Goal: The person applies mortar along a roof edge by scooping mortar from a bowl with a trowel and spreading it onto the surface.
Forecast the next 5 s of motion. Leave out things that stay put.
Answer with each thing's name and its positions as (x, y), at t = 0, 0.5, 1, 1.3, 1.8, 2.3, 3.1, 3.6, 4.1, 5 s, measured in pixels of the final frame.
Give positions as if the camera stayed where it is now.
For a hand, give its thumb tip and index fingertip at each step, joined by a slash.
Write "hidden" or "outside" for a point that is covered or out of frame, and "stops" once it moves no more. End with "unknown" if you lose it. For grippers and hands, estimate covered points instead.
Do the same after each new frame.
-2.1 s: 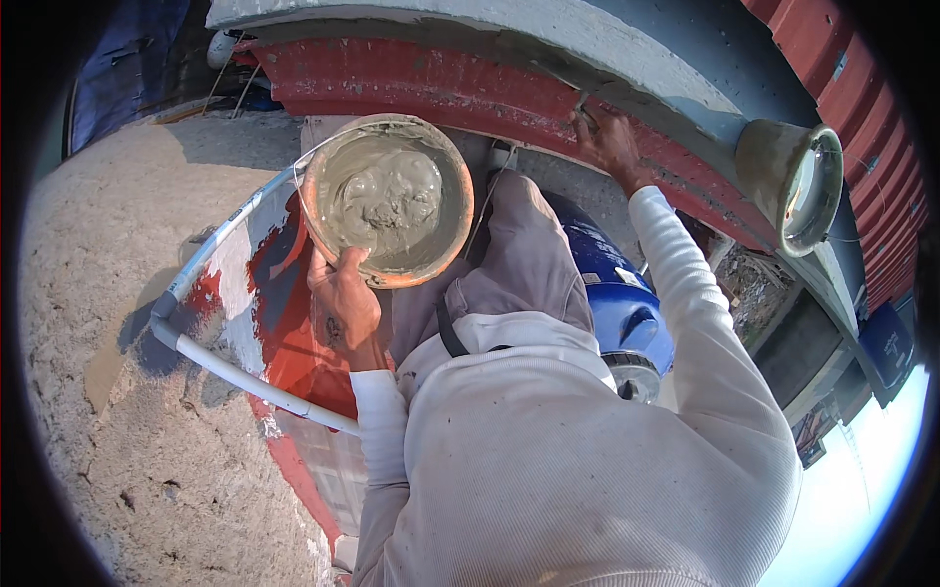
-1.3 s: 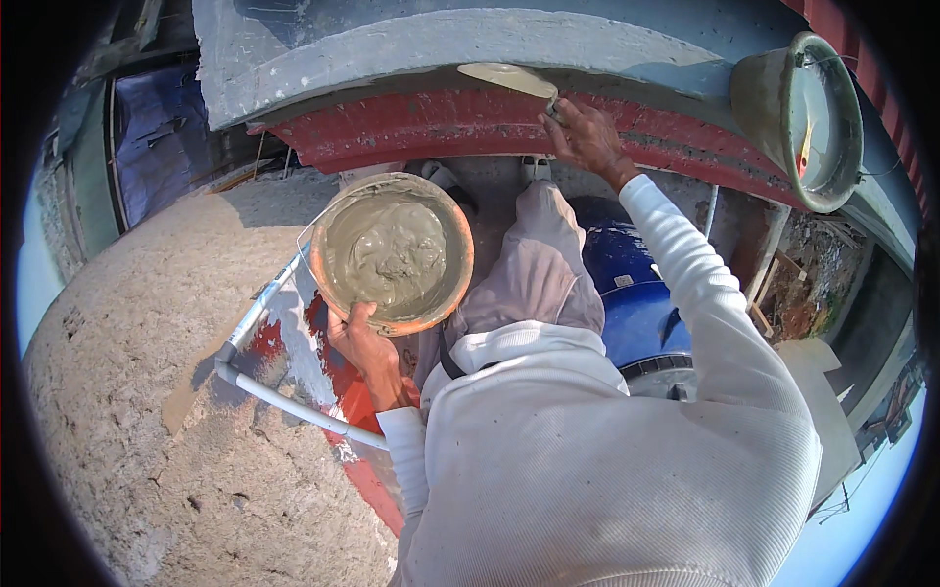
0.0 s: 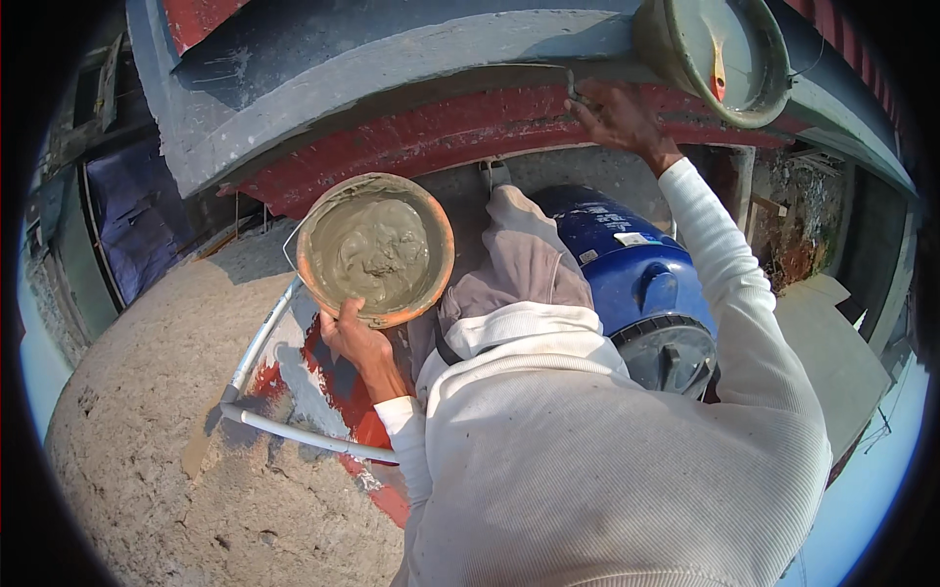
orange mortar bucket: (374, 249) (374, 254) (364, 244) (359, 232) (357, 230) (344, 232) (317, 223) (324, 224) (326, 232) (345, 239)
wooden-handled trowel: (558, 68) (564, 68) (600, 99) (599, 82) (546, 110) (555, 124) (496, 108) (459, 112) (551, 94) (504, 159)
left hand: (355, 294)/(336, 273) (353, 297)/(333, 276) (343, 288)/(318, 260) (337, 272)/(313, 242) (333, 274)/(313, 244) (319, 271)/(298, 242) (292, 260)/(279, 231) (296, 261)/(284, 230) (300, 267)/(287, 235) (322, 277)/(307, 252)
right hand: (574, 103)/(578, 91) (581, 97)/(585, 88) (606, 133)/(607, 129) (613, 96)/(609, 121) (561, 118)/(564, 148) (552, 129)/(529, 134) (510, 107)/(495, 108) (472, 107)/(459, 105) (556, 98)/(550, 94) (500, 189)/(506, 179)

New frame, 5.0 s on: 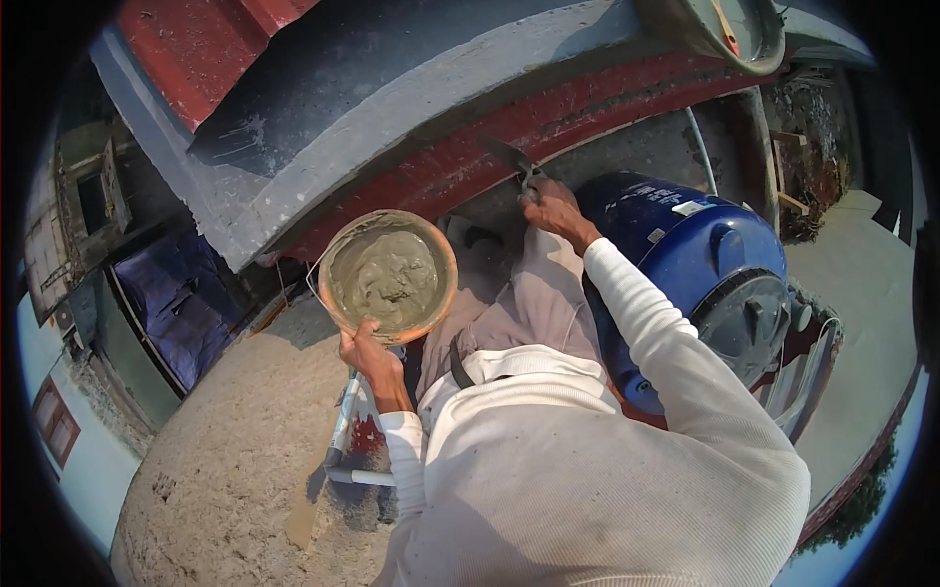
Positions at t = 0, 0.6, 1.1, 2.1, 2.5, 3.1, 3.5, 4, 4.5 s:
orange mortar bucket: (388, 277) (397, 290) (406, 285) (409, 282) (404, 290) (407, 283) (406, 284) (408, 275) (414, 266)
wooden-handled trowel: (520, 161) (500, 104) (464, 120) (463, 105) (488, 89) (448, 114) (522, 62) (518, 77) (449, 211)
left hand: (373, 318)/(354, 298) (388, 329)/(364, 314) (398, 326)/(377, 311) (407, 322)/(390, 310) (399, 327)/(380, 316) (398, 323)/(373, 306) (393, 322)/(369, 303) (394, 314)/(372, 293) (400, 306)/(382, 287)
right hand: (525, 191)/(528, 181) (526, 124)/(524, 113) (497, 130)/(491, 122) (489, 121)/(488, 111) (515, 106)/(513, 94) (477, 130)/(475, 118) (536, 91)/(539, 84) (545, 107)/(547, 98) (516, 206)/(502, 192)

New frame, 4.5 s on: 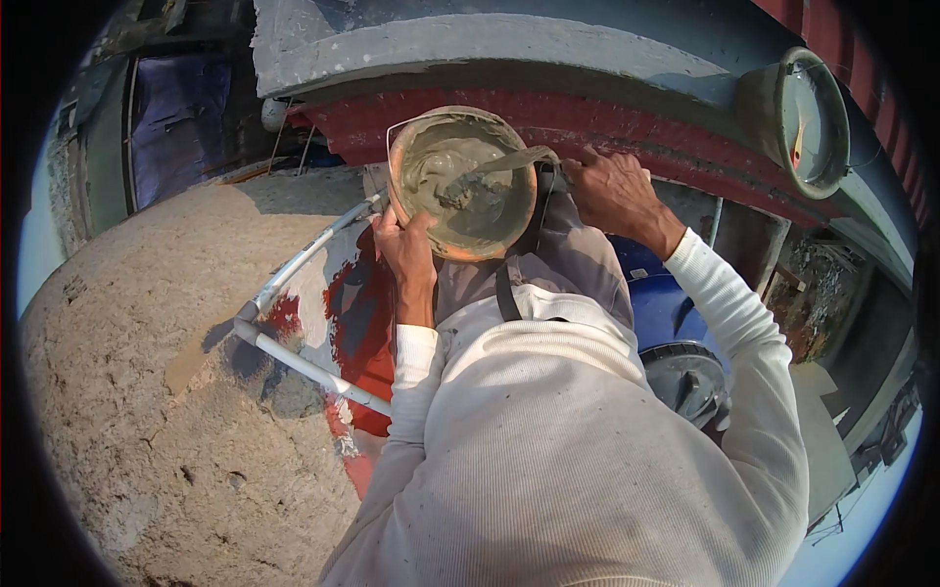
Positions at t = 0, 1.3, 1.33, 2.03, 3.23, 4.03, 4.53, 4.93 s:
orange mortar bucket: (463, 183) (459, 188) (457, 188) (423, 196) (428, 215) (436, 208) (428, 218) (421, 216)
wooden-handled trowel: (526, 157) (478, 188) (481, 189) (498, 88) (525, 42) (511, 49) (488, 53) (499, 54)
left hand: (428, 211)/(419, 185) (428, 210)/(423, 186) (427, 211)/(421, 186) (410, 230)/(400, 215) (423, 243)/(412, 231) (433, 239)/(426, 233) (428, 245)/(420, 236) (422, 242)/(415, 234)
right hand: (585, 189)/(581, 171) (514, 190)/(501, 181) (521, 194)/(505, 184) (524, 106)/(529, 96) (539, 84)/(562, 88) (527, 79)/(547, 76) (498, 81)/(517, 75) (511, 77)/(535, 81)

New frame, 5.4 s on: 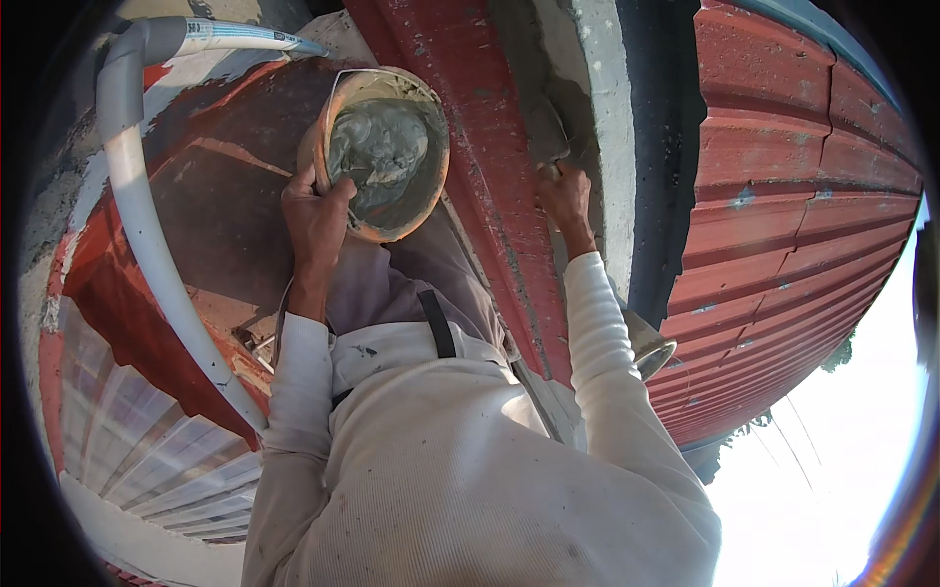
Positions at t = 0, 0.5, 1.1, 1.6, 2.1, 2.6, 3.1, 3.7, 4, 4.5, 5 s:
orange mortar bucket: (378, 154) (368, 159) (362, 160) (360, 164) (359, 171) (374, 181) (383, 183) (408, 179) (415, 187) (433, 189) (435, 190)
wooden-handled trowel: (560, 141) (571, 98) (595, 133) (588, 119) (541, 100) (539, 115) (549, 160) (470, 188) (474, 191) (474, 186) (441, 199)
left hand: (344, 178)/(346, 155) (339, 184)/(338, 162) (334, 185)/(333, 165) (329, 192)/(328, 169) (322, 199)/(324, 176) (334, 207)/(336, 183) (342, 205)/(345, 181) (364, 197)/(371, 175) (377, 202)/(381, 183) (393, 211)/(395, 190) (398, 215)/(394, 191)
right hand: (537, 164)/(543, 168) (552, 117)/(553, 140) (561, 154)/(568, 173) (554, 143)/(556, 164) (517, 116)/(521, 126) (517, 137)/(520, 144) (531, 180)/(536, 187) (488, 243)/(496, 234) (512, 215)/(522, 201) (509, 190)/(509, 179) (470, 216)/(471, 201)

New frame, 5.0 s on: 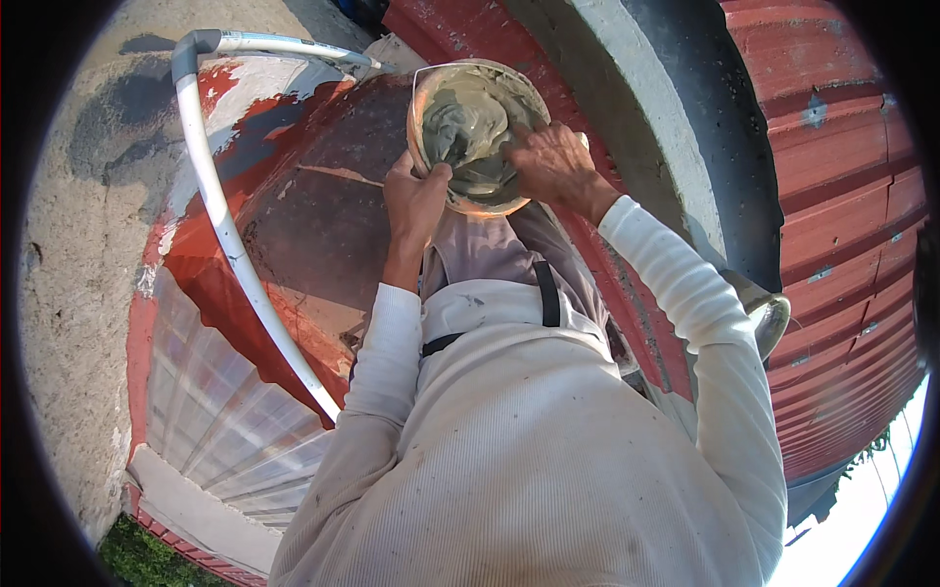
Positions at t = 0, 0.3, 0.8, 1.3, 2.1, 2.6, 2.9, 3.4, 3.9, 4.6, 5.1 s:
orange mortar bucket: (479, 138) (473, 141) (461, 149) (451, 147) (441, 131) (429, 128) (434, 125) (452, 128) (459, 137) (455, 139) (450, 136)
wooden-handled trowel: (492, 151) (474, 167) (515, 149) (567, 42) outside outside (581, 15) (505, 115) (465, 166) (503, 143) (594, 63)
left hand: (444, 163)/(442, 145) (442, 173)/(438, 159) (426, 188)/(422, 175) (416, 185)/(412, 177) (403, 167)/(399, 163) (395, 166)/(392, 157) (393, 160)/(392, 152) (406, 157)/(406, 146) (416, 165)/(414, 153) (414, 172)/(414, 162) (407, 171)/(406, 158)
right hand: (524, 163)/(523, 150) (508, 180)/(505, 165) (531, 170)/(530, 153) (561, 71)/(563, 76) (544, 19)/(548, 38) (529, 0)/(540, 20) (576, 39)/(584, 62) (551, 133)/(550, 119) (500, 170)/(499, 160) (514, 176)/(510, 154) (589, 83)/(597, 108)

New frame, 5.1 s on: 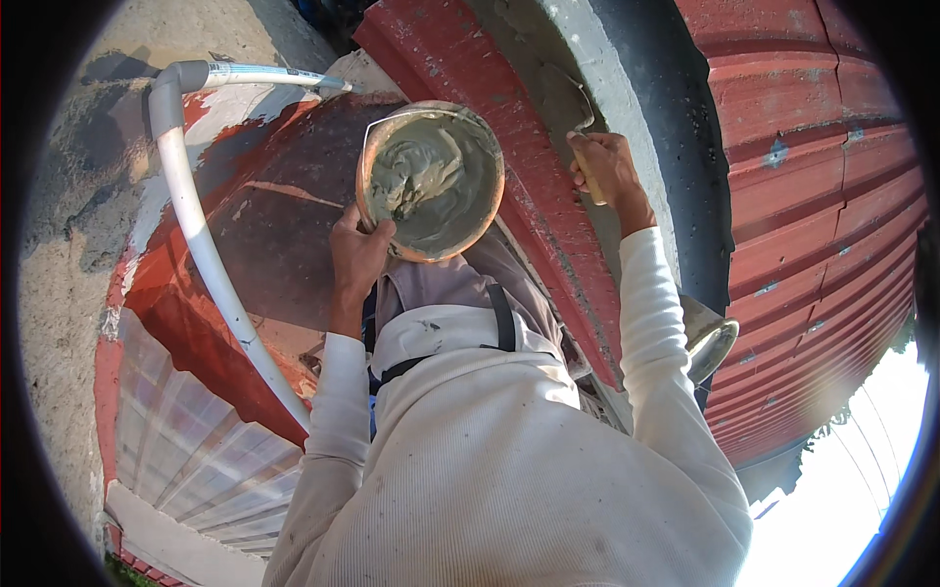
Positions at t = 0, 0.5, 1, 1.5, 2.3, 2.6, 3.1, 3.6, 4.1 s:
orange mortar bucket: (430, 181) (422, 185) (407, 187) (402, 184) (382, 216) (386, 218) (404, 210) (430, 208) (429, 207)
wooden-handled trowel: (577, 113) (562, 97) (545, 43) (526, 28) (553, 111) (552, 134) (517, 178) (417, 229) (444, 220)
left hand: (388, 217)/(385, 202) (382, 222)/(376, 211) (375, 225)/(364, 215) (369, 224)/(359, 214) (349, 257)/(343, 238) (352, 255)/(348, 233) (368, 244)/(367, 225) (394, 248)/(389, 232) (398, 246)/(390, 233)
right hand: (571, 133)/(574, 156) (556, 116)/(562, 141) (532, 68)/(540, 92) (517, 45)/(522, 70) (536, 136)/(543, 145) (544, 160)/(551, 162) (539, 215)/(545, 203) (452, 237)/(453, 230) (467, 249)/(471, 236)

